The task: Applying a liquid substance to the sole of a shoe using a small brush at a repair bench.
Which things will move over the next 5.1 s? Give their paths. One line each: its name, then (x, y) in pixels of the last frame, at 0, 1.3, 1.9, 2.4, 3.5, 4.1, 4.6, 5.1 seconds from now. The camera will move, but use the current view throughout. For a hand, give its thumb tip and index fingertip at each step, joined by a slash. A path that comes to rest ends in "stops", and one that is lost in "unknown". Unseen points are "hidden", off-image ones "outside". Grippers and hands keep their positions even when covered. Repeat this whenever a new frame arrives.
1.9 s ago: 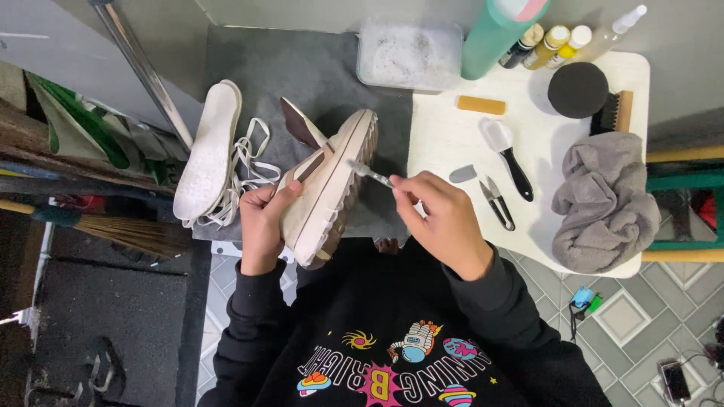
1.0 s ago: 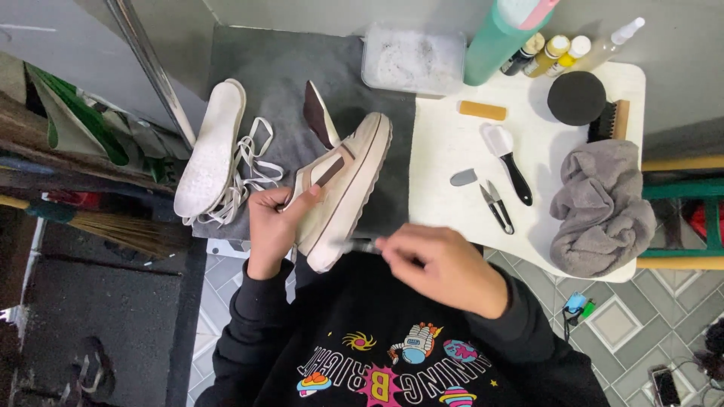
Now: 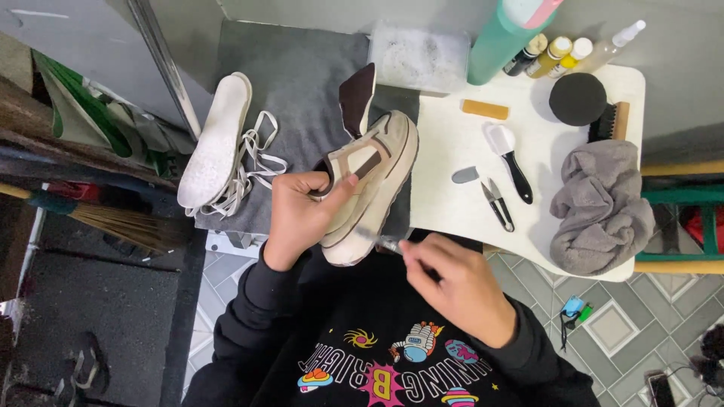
beige and brown sneaker: (369, 184) (378, 182) (361, 190) (359, 193) (349, 192) stops
small gray toothbrush: (391, 243) (401, 267) (424, 189) (392, 226) (428, 177) (419, 138) (427, 143) (421, 154)
left hand: (348, 177)/(323, 213) (353, 155)/(316, 195) (323, 193)/(308, 228) (321, 199)/(304, 236) (317, 204)/(291, 235) stops
right hand: (410, 258)/(405, 267) (417, 283)/(420, 283) (435, 201)/(431, 202) (403, 239)/(404, 251) (441, 191)/(435, 196) (432, 152)/(426, 151) (444, 159)/(436, 157) (432, 165)/(429, 169)

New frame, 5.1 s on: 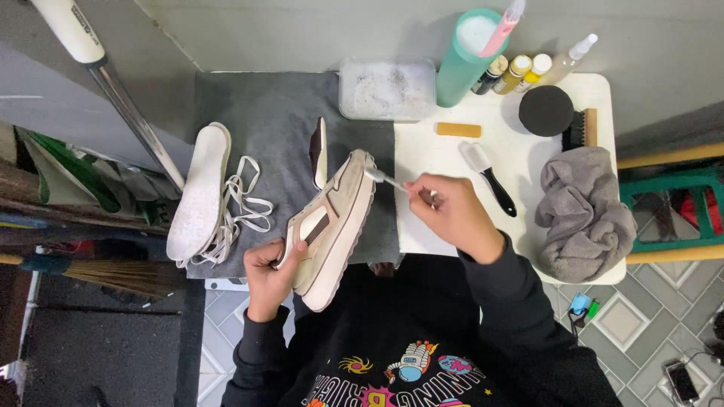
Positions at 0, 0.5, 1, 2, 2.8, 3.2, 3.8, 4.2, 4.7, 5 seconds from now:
small gray toothbrush: (398, 185) (403, 170) (391, 220) (385, 235) (392, 204) (402, 168) (388, 216) (398, 167) (377, 236) (404, 169)
right hand: (410, 195)/(407, 199) (414, 179)/(412, 182) (404, 230)/(408, 238) (405, 241)/(405, 249) (402, 219)/(401, 225) (416, 179)/(410, 182) (398, 230)/(401, 238) (410, 175)/(411, 182) (391, 249)/(392, 253) (417, 182)/(415, 183)

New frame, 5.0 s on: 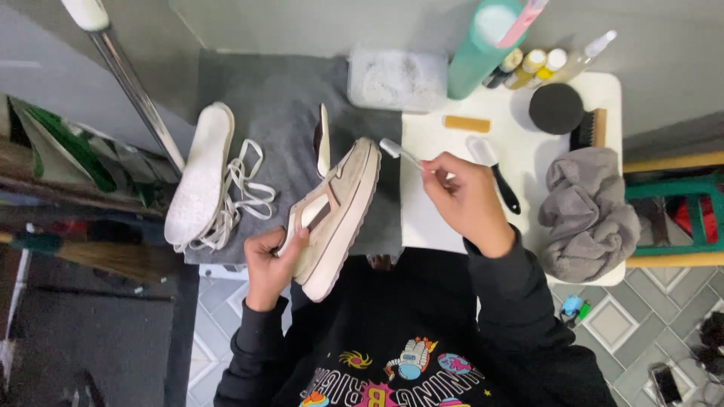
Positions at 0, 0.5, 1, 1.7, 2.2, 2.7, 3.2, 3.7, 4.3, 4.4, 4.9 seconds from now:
beige and brown sneaker: (336, 216) (337, 218) (339, 219) (342, 219) (344, 222) (342, 220) (345, 222) (350, 222) (342, 222) stops
small gray toothbrush: (413, 161) (399, 199) (410, 160) (390, 244) (409, 176) (393, 239) (401, 209) (372, 282) (378, 257) (358, 282) (371, 270)
left hand: (301, 230)/(286, 264) (306, 231)/(288, 265) (305, 231)/(290, 266) (310, 232)/(287, 270) (312, 236)/(274, 265) stops
right hand: (426, 174)/(424, 175) (410, 213)/(408, 221) (422, 174)/(421, 179) (404, 254)/(404, 261) (417, 192)/(416, 195) (407, 252)/(403, 254) (415, 223)/(412, 227) (381, 293)/(387, 295) (385, 271)/(388, 269) (367, 296)/(371, 297) (381, 279)/(382, 291)

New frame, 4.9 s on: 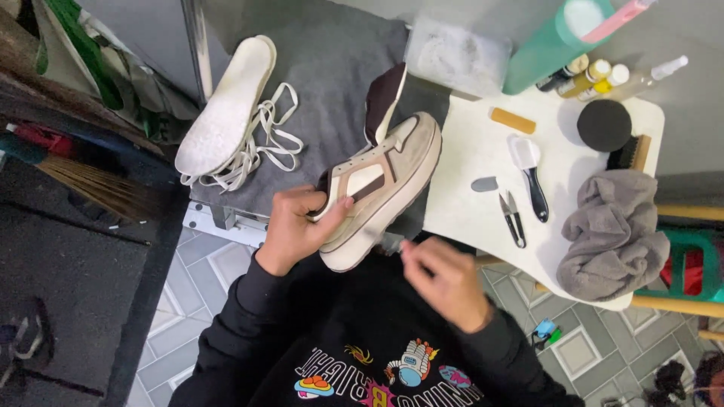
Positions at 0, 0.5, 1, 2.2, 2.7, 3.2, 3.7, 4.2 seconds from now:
small gray toothbrush: (395, 242) (382, 261) (422, 222) (381, 256) (426, 215) (409, 243) (430, 214) (410, 229)
right hand: (404, 253)/(403, 265) (392, 273)/(394, 283) (430, 230)/(429, 242) (390, 261)/(394, 274) (435, 223)/(434, 236) (419, 253)/(422, 262) (438, 231)/(435, 235) (414, 241)/(412, 250)

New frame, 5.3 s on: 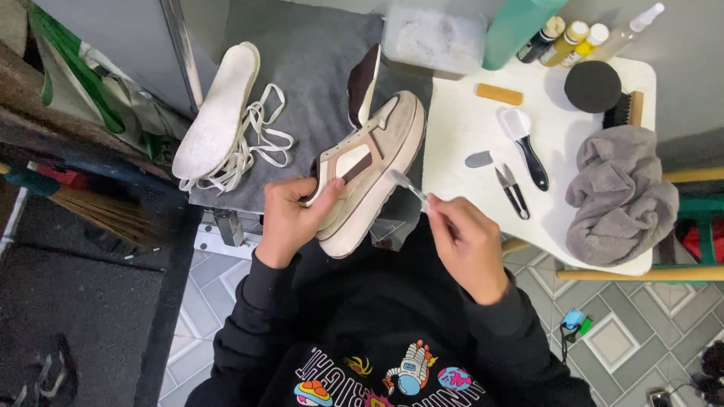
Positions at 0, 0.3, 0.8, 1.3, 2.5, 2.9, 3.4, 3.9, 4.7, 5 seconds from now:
beige and brown sneaker: (369, 171) (369, 171) (366, 171) (361, 169) (370, 174) (368, 174) (367, 174) (363, 173) (356, 173) (354, 171)
small gray toothbrush: (419, 193) (375, 251) (376, 255) (398, 222) (400, 220) (400, 212) (409, 201) (407, 186) (413, 152) (415, 140)
left hand: (336, 181)/(311, 218) (335, 181)/(312, 217) (334, 180)/(313, 215) (327, 177)/(310, 212) (343, 193)/(320, 232) stops
right hand: (430, 205)/(428, 217) (386, 259)/(388, 274) (386, 264)/(391, 274) (407, 236)/(405, 238) (402, 244)/(395, 243) (401, 234)/(396, 235) (409, 228)/(404, 225) (409, 209)/(402, 208) (416, 173)/(406, 173) (418, 162)/(409, 163)

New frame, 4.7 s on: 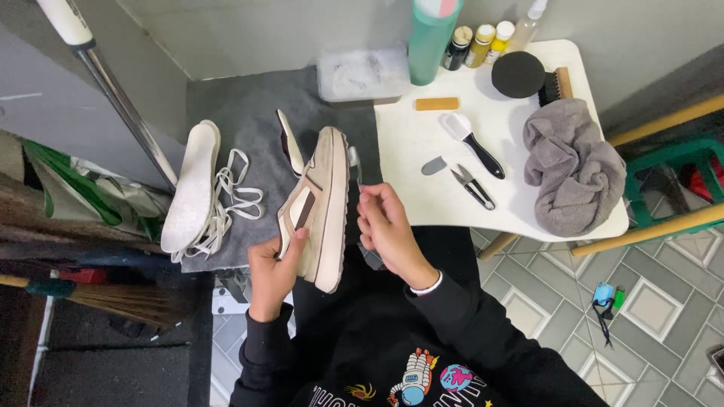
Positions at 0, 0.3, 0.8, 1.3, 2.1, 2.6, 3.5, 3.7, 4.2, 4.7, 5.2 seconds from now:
beige and brown sneaker: (318, 208) (316, 207) (317, 209) (317, 210) (317, 209) (322, 206) (339, 206) (338, 206) (338, 203) (333, 195) (343, 188)
small gray toothbrush: (359, 177) (356, 167) (360, 153) (356, 143) (357, 228) (356, 291) (394, 188) (381, 215) (376, 292) (381, 279) (390, 263)
left hand: (301, 231)/(294, 271) (300, 230)/(293, 270) (299, 230)/(292, 272) (299, 230)/(293, 273) (295, 229)/(290, 274) (299, 229)/(292, 273) (317, 214)/(310, 263) (315, 217)/(308, 262) (312, 211)/(309, 258) (304, 193)/(306, 239) (325, 187)/(325, 211)
right hand: (366, 195)/(358, 197) (364, 185)/(357, 188) (368, 168)/(359, 172) (368, 153)/(366, 157) (369, 240)/(373, 249) (372, 293)/(378, 304) (409, 202)/(411, 208) (395, 229)/(396, 232) (393, 298)/(406, 308) (399, 288)/(414, 302) (407, 281)/(420, 294)

